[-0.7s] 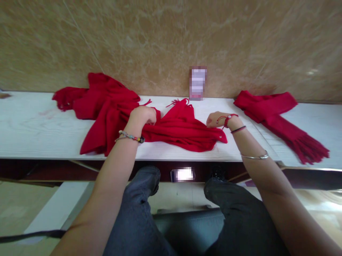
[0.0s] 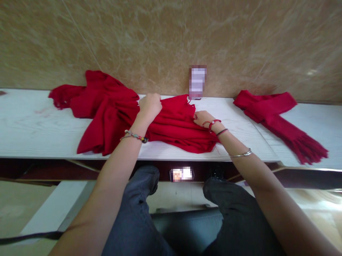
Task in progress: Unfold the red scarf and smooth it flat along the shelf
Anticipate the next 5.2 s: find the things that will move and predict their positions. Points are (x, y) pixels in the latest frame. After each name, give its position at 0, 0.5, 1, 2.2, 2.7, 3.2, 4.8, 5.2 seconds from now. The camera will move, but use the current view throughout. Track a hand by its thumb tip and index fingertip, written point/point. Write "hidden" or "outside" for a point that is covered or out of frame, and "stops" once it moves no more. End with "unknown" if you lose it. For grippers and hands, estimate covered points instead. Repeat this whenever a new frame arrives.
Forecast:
red fringed scarf: (158, 128) (154, 128) (154, 128) (156, 128) (152, 119) (156, 126) (148, 120) (145, 118)
left hand: (158, 103)/(158, 102) (148, 117)/(147, 113) (152, 109)/(152, 107) (155, 114)/(160, 111) (183, 132)/(182, 119) (151, 119)/(156, 116) (177, 136)/(177, 126) (167, 132)/(170, 123)
right hand: (197, 119)/(196, 119) (196, 122)/(200, 123) (195, 117)/(195, 115) (198, 121)/(202, 117) (193, 125)/(193, 115) (198, 130)/(197, 120) unknown

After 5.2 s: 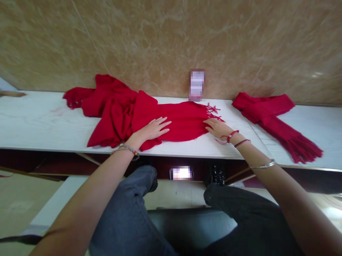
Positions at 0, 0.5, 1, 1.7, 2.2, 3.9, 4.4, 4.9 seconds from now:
red fringed scarf: (147, 117) (152, 122) (151, 121) (151, 122) (152, 120) (151, 127) (143, 131) (144, 130)
left hand: (167, 130)/(170, 122) (187, 135)/(191, 126) (185, 140)/(189, 127) (185, 139)/(189, 127) (185, 141)/(190, 129) (124, 121)/(121, 116) (118, 111)/(117, 106) (127, 116)/(122, 111)
right hand: (206, 127)/(202, 122) (212, 132)/(206, 133) unknown

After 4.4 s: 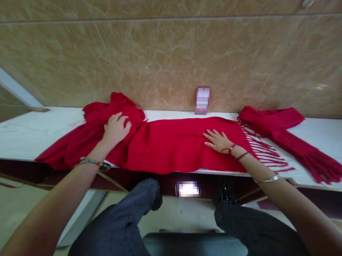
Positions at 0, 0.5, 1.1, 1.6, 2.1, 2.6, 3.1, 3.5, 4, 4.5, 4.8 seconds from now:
red fringed scarf: (152, 144) (153, 143) (155, 149) (161, 150) (162, 149) (160, 148) stops
left hand: (130, 125)/(129, 121) (138, 129)/(133, 125) (181, 144)/(177, 131) (188, 131)/(185, 124) unknown
right hand: (206, 142)/(203, 132) (203, 143)/(201, 134) (209, 146)/(208, 136) (210, 132)/(213, 125) (221, 123)/(221, 119) (224, 128)/(220, 127) (230, 127)/(227, 127) (234, 127)/(227, 126) (230, 125)/(226, 120) (231, 126)/(225, 122) (233, 127)/(229, 124)

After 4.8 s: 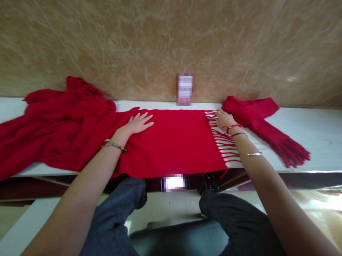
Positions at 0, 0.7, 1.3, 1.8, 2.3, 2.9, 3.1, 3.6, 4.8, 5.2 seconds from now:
red fringed scarf: (136, 144) (136, 144) (135, 145) (134, 143) (131, 145) (123, 139) (124, 139) (124, 138) (127, 135) (128, 137)
right hand: (216, 119)/(213, 116) (214, 116)/(211, 112) (200, 116)/(198, 104) (200, 133)/(196, 125) (171, 128)/(171, 117) unknown

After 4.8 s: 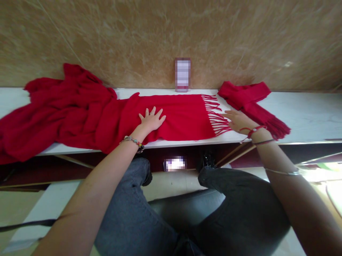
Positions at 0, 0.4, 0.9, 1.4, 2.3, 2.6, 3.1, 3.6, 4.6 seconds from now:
left hand: (165, 115)/(162, 109) (174, 119)/(166, 111) (155, 112)/(146, 106) (154, 113)/(146, 107) unknown
right hand: (223, 121)/(216, 114) (193, 124)/(192, 116) (177, 106)/(181, 99) (198, 108)/(199, 104) (183, 109)/(183, 104) (188, 106)/(191, 101) (191, 105)/(194, 99) (191, 105)/(192, 99) (184, 110)/(186, 103)

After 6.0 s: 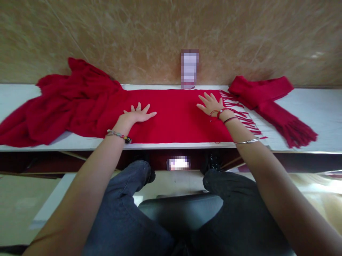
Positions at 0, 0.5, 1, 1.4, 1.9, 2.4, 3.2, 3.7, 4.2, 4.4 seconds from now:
left hand: (157, 111)/(148, 103) (167, 113)/(162, 105) unknown
right hand: (195, 105)/(197, 97) (188, 116)/(186, 109) unknown

